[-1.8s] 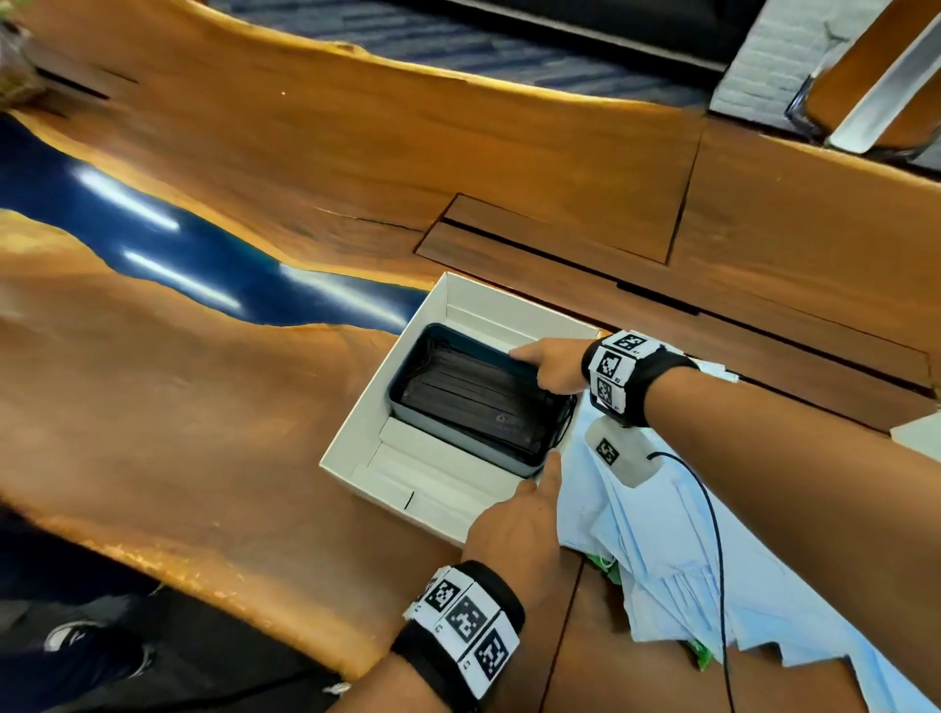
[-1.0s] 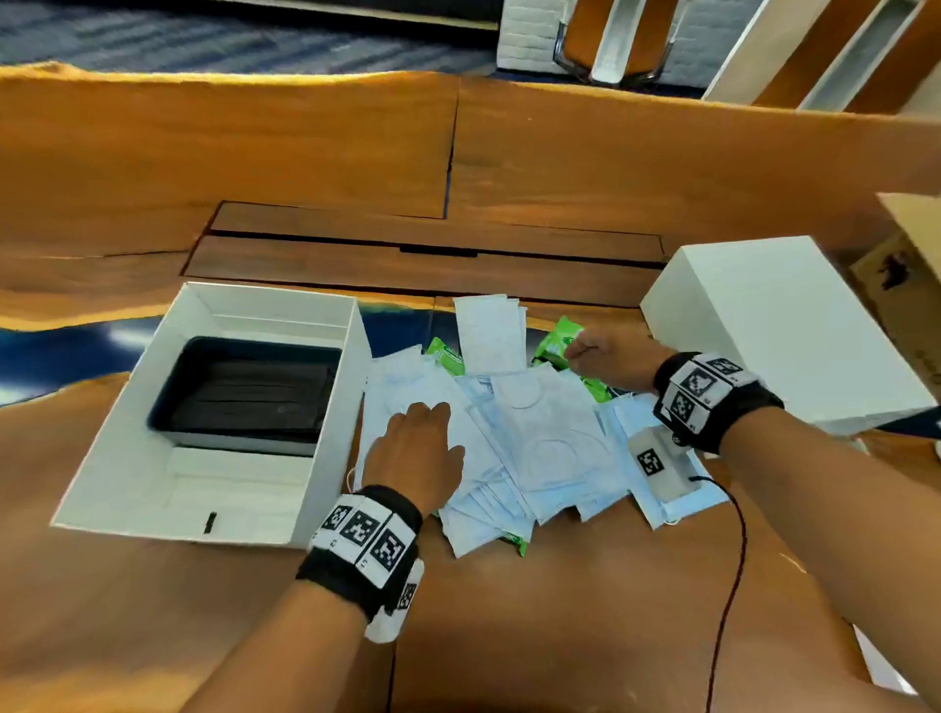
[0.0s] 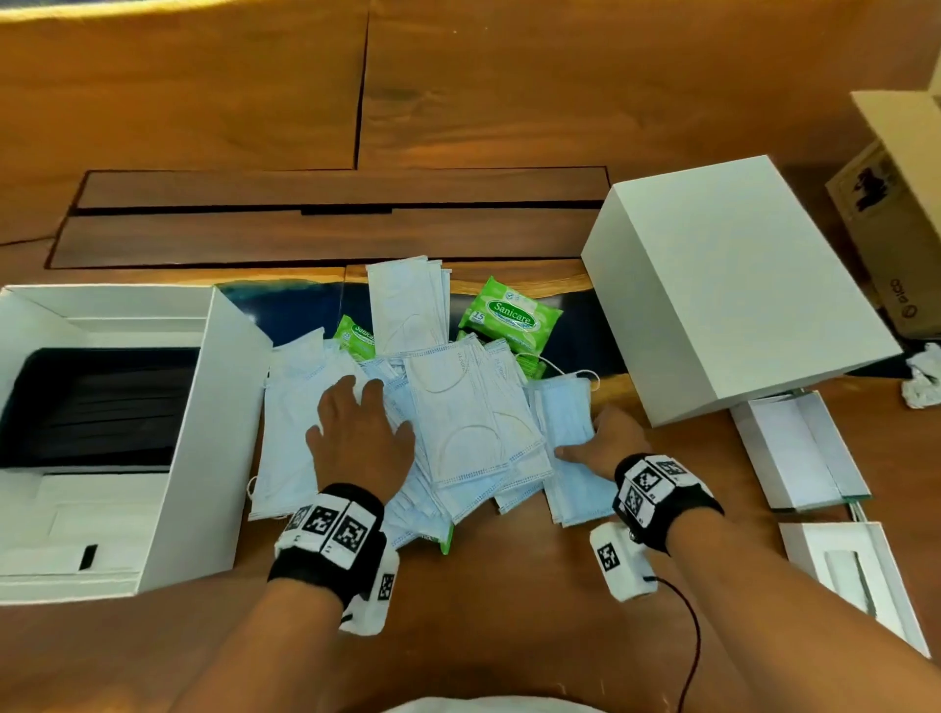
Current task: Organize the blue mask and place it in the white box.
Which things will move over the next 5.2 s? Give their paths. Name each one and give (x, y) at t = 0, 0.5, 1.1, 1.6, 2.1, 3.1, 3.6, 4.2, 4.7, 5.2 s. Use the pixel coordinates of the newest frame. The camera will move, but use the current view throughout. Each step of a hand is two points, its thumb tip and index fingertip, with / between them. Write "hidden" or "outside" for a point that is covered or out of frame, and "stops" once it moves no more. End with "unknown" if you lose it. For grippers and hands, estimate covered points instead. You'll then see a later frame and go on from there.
stack of light blue masks: (470, 416) (480, 412) (456, 425) (419, 416) (420, 430) (408, 457) (417, 444) (375, 478) (384, 452) (346, 455)
left hand: (404, 421)/(374, 381) (461, 423)/(441, 398) (443, 406)/(451, 403) (395, 396)/(386, 393) (388, 404)/(381, 396) (312, 416)/(374, 408) (323, 425)/(345, 414) (316, 410)/(364, 403) (299, 410)/(368, 403) (344, 417)/(362, 402)
right hand: (553, 452)/(587, 433) (581, 410)/(608, 382) (459, 409)/(475, 400) (486, 403)/(512, 388) (456, 410)/(475, 401) (451, 415)/(441, 403) (501, 388)/(494, 383) (363, 448)/(369, 427) (402, 408)/(398, 391) (375, 453)/(415, 401)

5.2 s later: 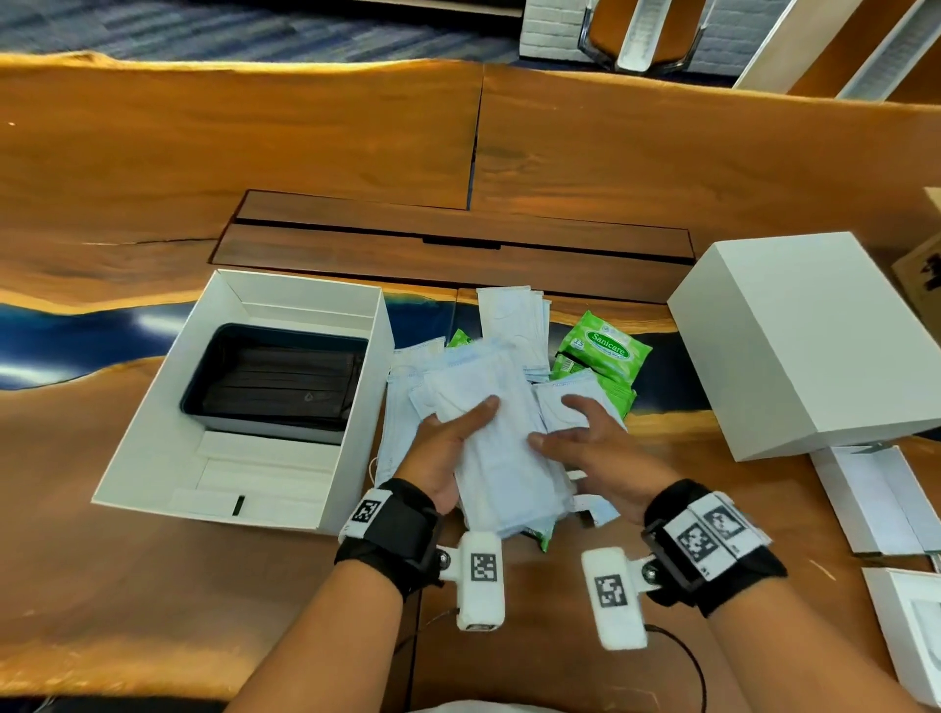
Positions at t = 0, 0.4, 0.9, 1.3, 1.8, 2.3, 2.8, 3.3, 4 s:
stack of light blue masks: (493, 437) (506, 416) (487, 429) (336, 428) (267, 468) (281, 480) (277, 482) (245, 475) (245, 475)
left hand: (498, 403)/(502, 396) (445, 376)/(467, 373) (436, 405)/(431, 390) (259, 406)/(271, 371) (158, 437)/(202, 413) (206, 459)/(220, 448) (246, 497)/(235, 497) (371, 394)/(368, 408) (557, 431)/(545, 418)
right hand: (529, 434)/(550, 400) (562, 423)/(556, 401) (515, 415)/(514, 390) (383, 421)/(376, 409) (303, 448)/(301, 436) (301, 458)/(298, 440) (288, 507)/(299, 512) (377, 403)/(380, 412) (595, 441)/(632, 420)

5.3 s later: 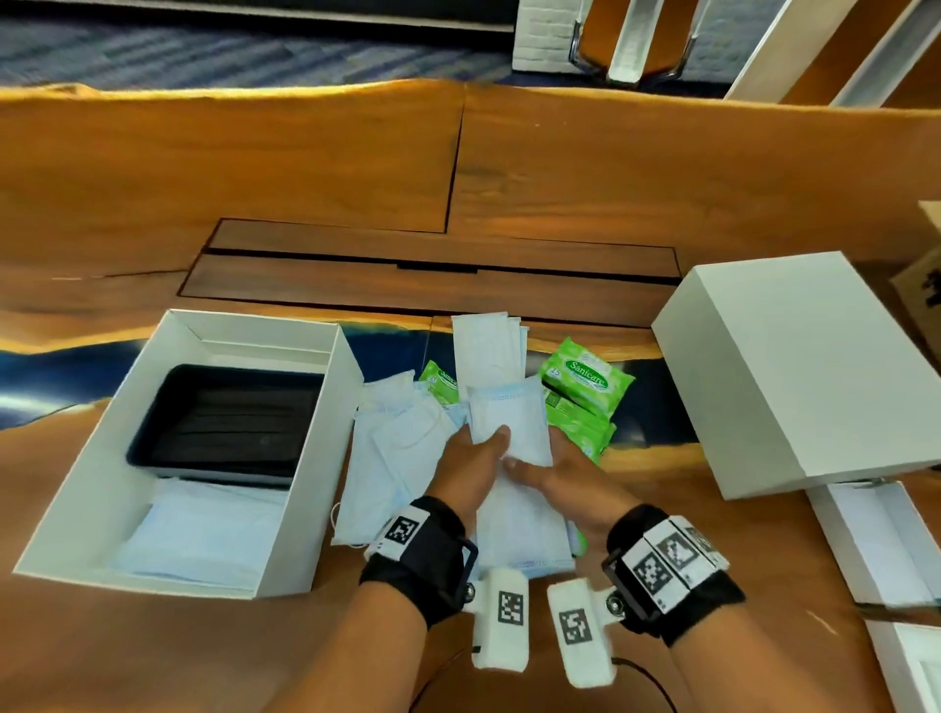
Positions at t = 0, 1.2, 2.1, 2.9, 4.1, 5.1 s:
stack of light blue masks: (515, 468) (490, 372) (520, 421) (410, 435) (269, 497) (202, 526)
left hand: (506, 430)/(508, 423) (472, 352)/(465, 348) (440, 393)/(440, 390) (381, 450)/(388, 423) (89, 531)/(107, 502) (299, 442)/(307, 421)
right hand: (501, 458)/(498, 433) (473, 361)/(487, 357) (557, 432)/(550, 412) (434, 501)/(433, 476) (235, 512)/(245, 487) (303, 459)/(315, 440)

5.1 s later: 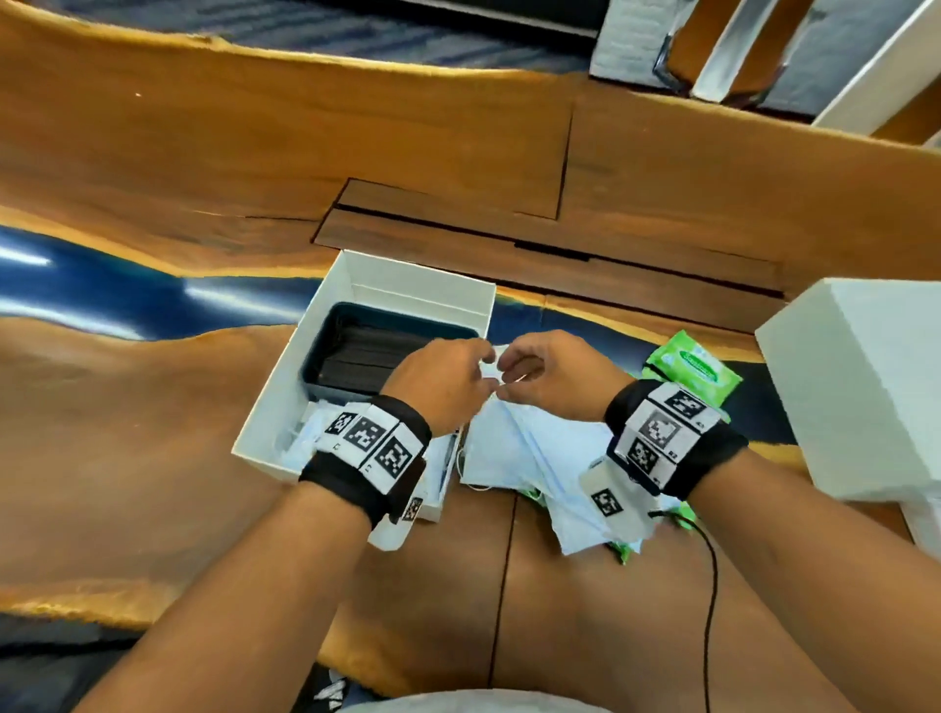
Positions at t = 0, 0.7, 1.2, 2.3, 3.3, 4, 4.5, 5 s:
stack of light blue masks: (566, 470) (577, 448) (578, 438) (579, 416) (577, 464) (614, 443) (637, 439) (610, 483)
left hand: (496, 376)/(494, 361) (567, 419)/(502, 388) (547, 403)/(547, 406) (564, 394)/(575, 380) (562, 439)/(545, 424) (581, 400)/(563, 408) (605, 399)/(620, 415) (555, 472)/(558, 470)
right hand: (494, 392)/(501, 379) (634, 467)/(655, 433) (633, 461)/(646, 439) (594, 402)/(583, 400) (591, 459)/(608, 429) (629, 429)/(623, 422) (661, 419)/(642, 410) (622, 469)/(624, 469)

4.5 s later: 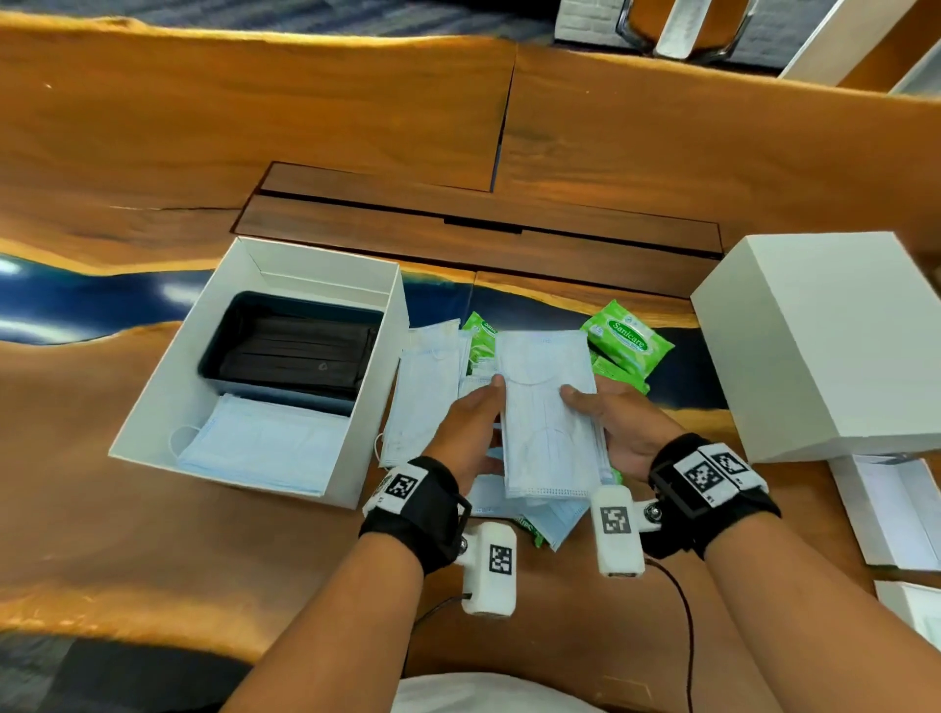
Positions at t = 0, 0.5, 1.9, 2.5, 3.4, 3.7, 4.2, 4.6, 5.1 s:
stack of light blue masks: (548, 413) (528, 460) (502, 429) (495, 420) (481, 383) (525, 412) (551, 463) (560, 430) (507, 414)
left hand: (500, 375)/(522, 390) (463, 453)/(466, 450) (482, 417)/(461, 400) (475, 415)/(466, 399) (467, 377)/(468, 363) (488, 403)/(488, 389) (492, 381)/(469, 389) (469, 369)/(497, 387) (499, 382)/(506, 382)
right hand: (562, 392)/(548, 383) (528, 445)/(536, 444) (509, 421)/(514, 418) (477, 418)/(499, 396) (546, 401)/(535, 396) (552, 421)/(548, 403) (586, 474)/(569, 436) (584, 428)/(573, 412) (563, 405)/(544, 409)

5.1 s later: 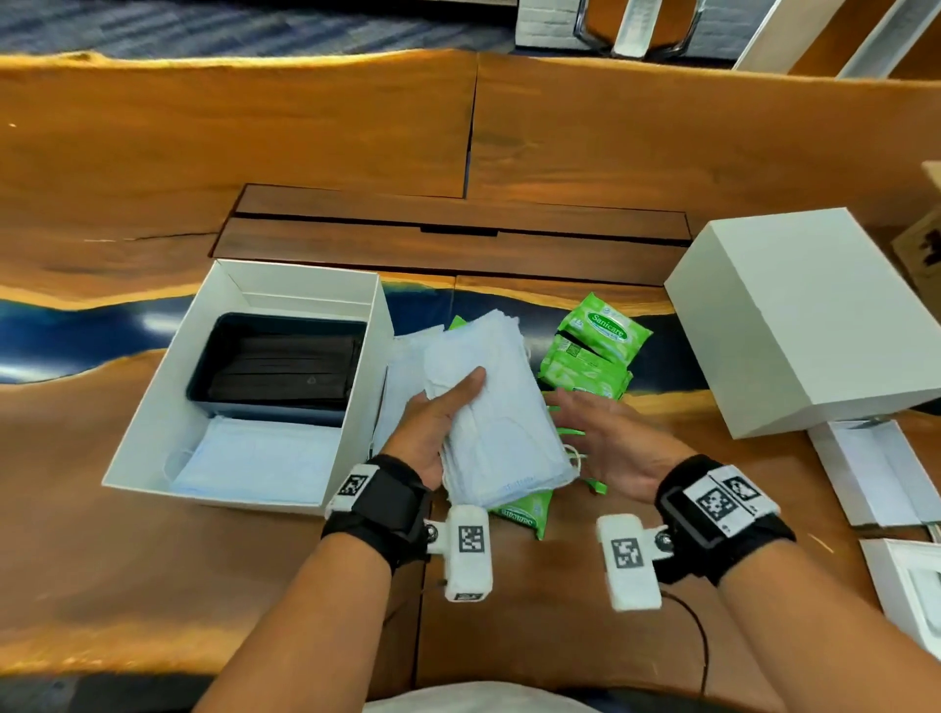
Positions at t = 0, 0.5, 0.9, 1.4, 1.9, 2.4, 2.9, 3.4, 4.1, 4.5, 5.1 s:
stack of light blue masks: (494, 409) (483, 407) (395, 365) (292, 413) (297, 446) (306, 457) (299, 468) (244, 464) stops
stack of light blue masks: (406, 382) (406, 382) (406, 382) (406, 382) (406, 382) (406, 382) (406, 382) (406, 382) (419, 375) (418, 368) (492, 416)
left hand: (484, 379)/(491, 379) (471, 370)/(470, 370) (349, 364)/(331, 346) (203, 417)/(183, 407) (173, 454)/(181, 432) (220, 471)/(225, 441) (247, 455)/(243, 437) (359, 360)/(373, 366) (454, 415)/(410, 383) (431, 408)/(422, 398) (440, 371)/(462, 380)
right hand: (546, 395)/(530, 401) (480, 406)/(466, 392) (429, 388)/(436, 363) (297, 409)/(298, 395) (288, 439)/(291, 409) (266, 441)/(274, 406) (255, 484)/(272, 473) (370, 369)/(386, 371) (454, 392)/(458, 389) (421, 379)/(440, 387) (510, 388)/(497, 386)

